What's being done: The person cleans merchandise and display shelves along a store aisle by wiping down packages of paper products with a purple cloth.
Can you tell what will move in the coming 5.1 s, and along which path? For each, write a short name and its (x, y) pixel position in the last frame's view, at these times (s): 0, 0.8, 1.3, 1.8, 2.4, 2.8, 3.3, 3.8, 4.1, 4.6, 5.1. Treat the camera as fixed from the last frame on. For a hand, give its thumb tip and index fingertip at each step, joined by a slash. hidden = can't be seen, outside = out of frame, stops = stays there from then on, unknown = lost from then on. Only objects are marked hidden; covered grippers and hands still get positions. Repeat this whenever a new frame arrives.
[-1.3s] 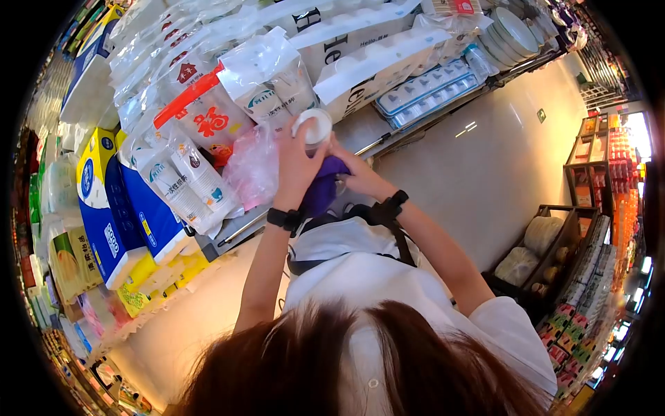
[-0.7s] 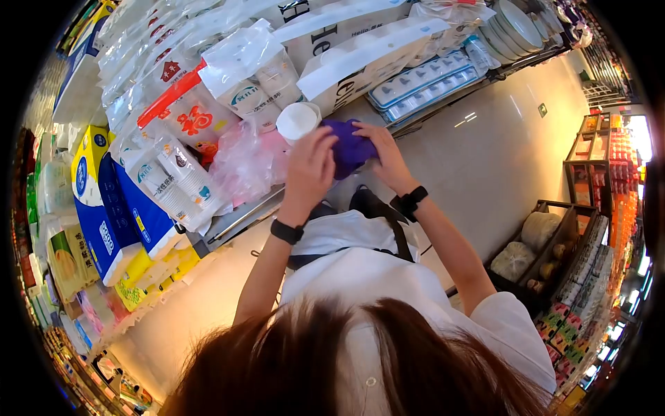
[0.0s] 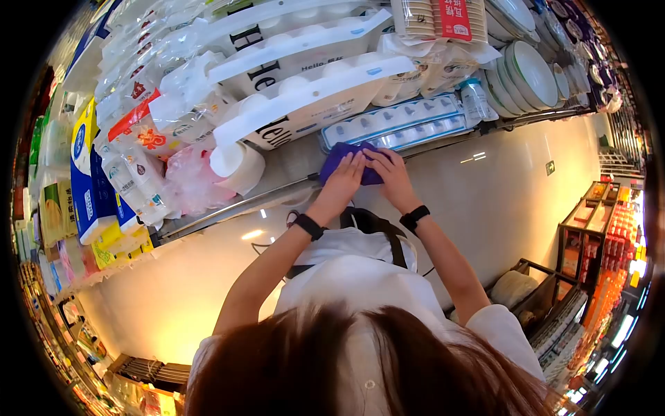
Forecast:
purple cloth: (351, 163) (362, 165) (334, 173) (366, 162) (452, 137) (472, 133) (436, 143) (458, 137) (457, 138) (423, 146) (364, 166)
left hand: (352, 182)/(362, 157) (353, 183)/(360, 163) (326, 192)/(330, 169) (355, 180)/(365, 157) (439, 153)/(452, 134) (464, 148)/(473, 130) (429, 160)/(437, 138) (452, 151)/(461, 131) (450, 152)/(458, 133) (413, 160)/(422, 143) (352, 179)/(361, 159)
right hand: (380, 176)/(367, 163) (379, 183)/(367, 165) (351, 191)/(333, 167) (382, 176)/(368, 157) (463, 150)/(455, 134) (479, 146)/(475, 130) (448, 159)/(438, 140) (469, 152)/(461, 134) (467, 153)/(463, 135) (436, 163)/(428, 145) (380, 183)/(367, 162)

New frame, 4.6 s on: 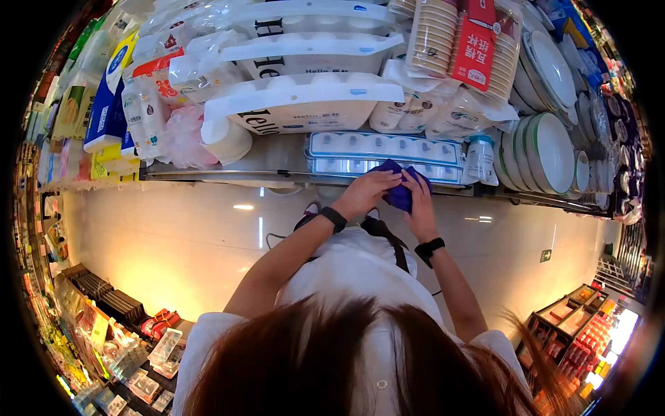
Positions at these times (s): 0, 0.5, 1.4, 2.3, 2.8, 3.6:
purple cloth: (400, 184) (332, 181) (284, 181) (402, 203) (465, 215) (498, 205)
left hand: (385, 194)/(400, 180) (316, 189)/(330, 173) (268, 192)/(278, 167) (381, 207)/(400, 193) (447, 214)/(466, 203) (484, 212)/(500, 198)
right hand: (407, 205)/(404, 184) (342, 203)/(334, 178) (290, 201)/(280, 174) (406, 222)/(407, 198) (469, 227)/(472, 209) (498, 219)/(503, 200)

